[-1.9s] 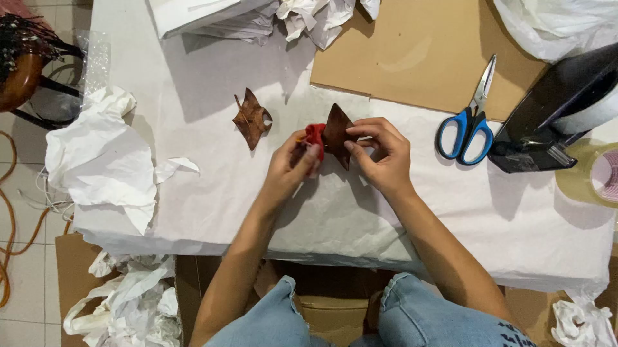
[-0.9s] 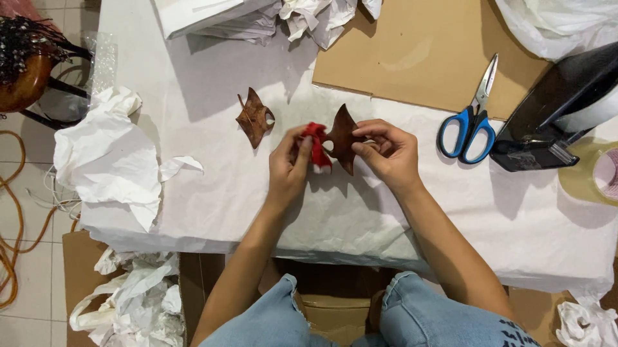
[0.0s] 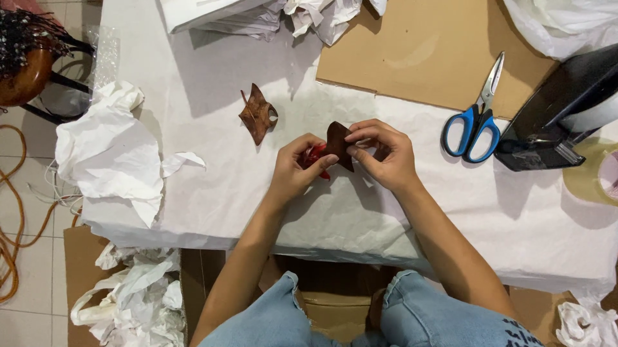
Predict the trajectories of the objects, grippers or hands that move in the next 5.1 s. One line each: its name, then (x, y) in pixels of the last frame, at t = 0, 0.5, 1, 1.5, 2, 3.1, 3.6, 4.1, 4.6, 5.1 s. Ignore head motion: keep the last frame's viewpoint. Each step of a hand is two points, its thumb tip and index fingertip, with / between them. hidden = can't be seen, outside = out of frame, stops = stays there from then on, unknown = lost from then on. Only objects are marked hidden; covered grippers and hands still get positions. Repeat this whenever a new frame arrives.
brown wooden manta ray: (339, 145) (338, 145) (354, 131) (337, 139) (336, 146) (351, 126) (330, 147) (323, 173) (329, 183) (321, 162)
red and yellow cloth: (317, 156) (315, 159) (318, 150) (310, 150) (308, 153) (292, 146) (335, 144) (313, 141) (328, 147) (336, 147)
left hand: (338, 158)/(329, 155) (329, 156)/(328, 157) (313, 143)/(319, 138) (332, 153)/(326, 142) (326, 157)/(321, 153) (281, 135)/(295, 153) (336, 150)/(345, 124) (326, 147)/(315, 150) (338, 169)/(324, 132) (321, 141)/(322, 133)
right hand: (348, 146)/(349, 137) (351, 145)/(352, 138) (365, 135)/(367, 124) (349, 144)/(352, 134) (350, 147)/(353, 138) (368, 132)/(371, 125) (346, 149)/(356, 132) (328, 176)/(332, 136) (332, 156)/(334, 146) (335, 160)/(334, 144)

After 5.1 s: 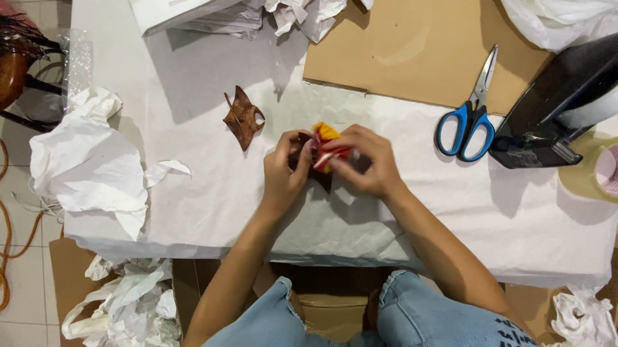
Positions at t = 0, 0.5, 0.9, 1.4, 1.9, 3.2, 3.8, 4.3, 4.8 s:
brown wooden manta ray: (313, 164) (311, 154) (304, 150) (315, 144) (316, 146) (232, 96) (227, 96) stops
red and yellow cloth: (327, 148) (357, 122) (328, 153) (369, 118) (338, 145) (366, 117) (358, 138) (370, 155) hidden
left hand: (312, 142)/(312, 134) (298, 138)/(298, 138) (288, 143)/(284, 139) (305, 144)/(303, 139) (314, 154)/(313, 148) (193, 88)/(199, 86) (228, 115)/(225, 99) (361, 123)/(366, 83) (363, 130)/(372, 91)
right hand: (327, 162)/(325, 145) (350, 126)/(356, 121) (321, 159)/(332, 154) (368, 122)/(366, 119) (341, 155)/(333, 139) (362, 123)/(361, 119) (360, 143)/(352, 144) (351, 142)/(362, 161) (396, 111)/(377, 109)

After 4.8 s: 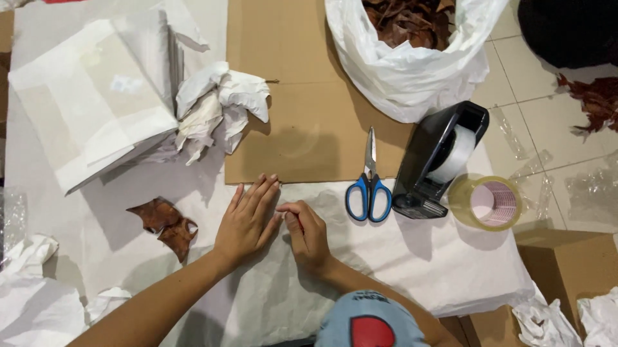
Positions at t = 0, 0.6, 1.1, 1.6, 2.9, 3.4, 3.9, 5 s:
red and yellow cloth: hidden hidden hidden hidden (305, 226) (305, 221) (308, 222) (282, 227)
left hand: (280, 216)/(279, 183) (277, 215)/(277, 186) (272, 216)/(274, 187) (272, 214)/(275, 188) (267, 280)/(273, 272) (263, 276)/(267, 272) stops
right hand: (289, 208)/(275, 207) (477, 189)/(458, 220) (433, 22)/(443, 10) outside (287, 236)/(290, 223) (286, 232)/(291, 223) (287, 231)/(292, 224) (278, 227)/(282, 223)

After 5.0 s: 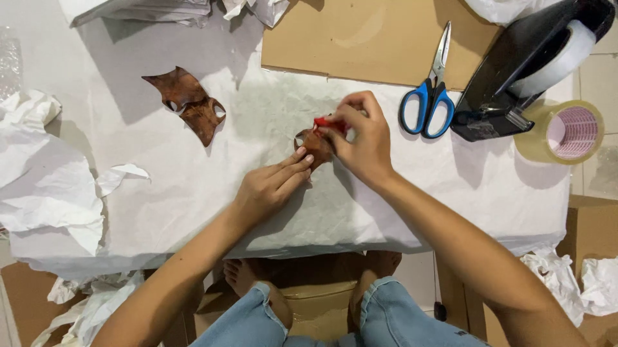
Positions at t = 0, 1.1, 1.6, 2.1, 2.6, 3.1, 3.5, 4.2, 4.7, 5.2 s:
red and yellow cloth: (328, 123) (319, 142) (344, 102) (321, 127) (313, 136) (314, 118) (323, 115) (336, 87) (314, 136) (317, 119)
brown wooden manta ray: (315, 147) (312, 145) (313, 140) (311, 142) (309, 141) (307, 144) (309, 144) (309, 137) stops
right hand: (322, 124)/(329, 118) (321, 142)/(322, 131) (336, 110)/(340, 104) (324, 133)/(324, 127) (316, 145)/(313, 138) (315, 132)/(310, 127) (325, 132)/(320, 125) (334, 96)/(335, 83) (320, 143)/(313, 135) (310, 155)/(314, 127)

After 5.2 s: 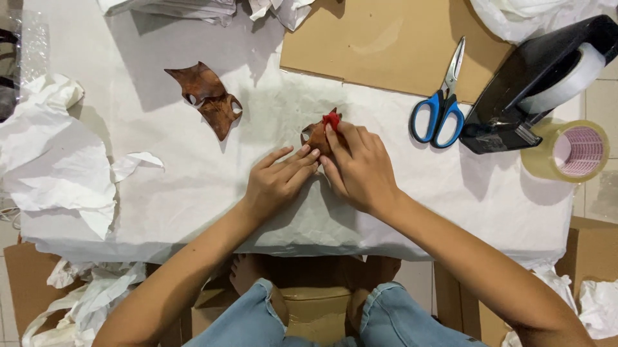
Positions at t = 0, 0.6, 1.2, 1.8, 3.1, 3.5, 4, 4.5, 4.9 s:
red and yellow cloth: (331, 120) (330, 118) (332, 102) (322, 109) (325, 139) (322, 157) (328, 132) (345, 134) (352, 131)
left hand: (314, 166)/(314, 168) (316, 167)/(315, 169) (316, 168)/(314, 169) (315, 166)/(314, 168) (329, 175)/(323, 128) (327, 178)/(327, 116) (329, 173)/(322, 116) (331, 176)/(324, 136) (326, 166)/(322, 138)
right hand: (322, 155)/(327, 127) (332, 142)/(326, 128) (333, 127)/(332, 115) (334, 136)/(313, 123) (334, 146)/(323, 140) (334, 162)/(327, 160) (334, 143)/(328, 131) (347, 134)/(347, 137) (355, 135)/(355, 131)

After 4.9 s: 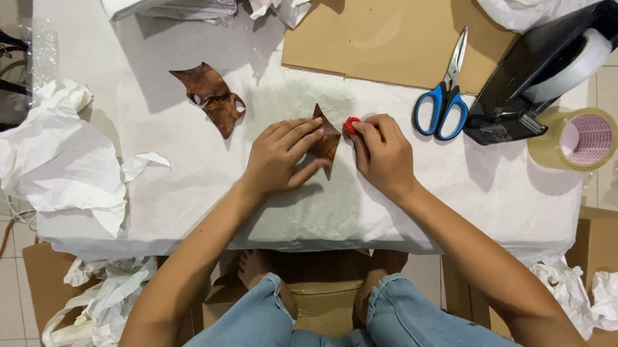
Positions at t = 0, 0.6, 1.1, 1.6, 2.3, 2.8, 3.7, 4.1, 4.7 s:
red and yellow cloth: (352, 126) (354, 125) (355, 125) (329, 145) (332, 144) (332, 149) (326, 133) (326, 129) (345, 101)
left hand: (328, 161)/(323, 134) (329, 158)/(314, 133) (331, 165)/(320, 119) (329, 165)/(318, 126) (328, 164)/(316, 128) (327, 160)/(314, 126) stops
right hand: (355, 129)/(356, 126) (355, 129)/(358, 127) (344, 132)/(348, 114) (336, 149)/(336, 147) (329, 146)/(330, 138) (335, 155)/(338, 149) (333, 140)/(334, 134) (329, 137)/(330, 129) (337, 106)/(340, 100)

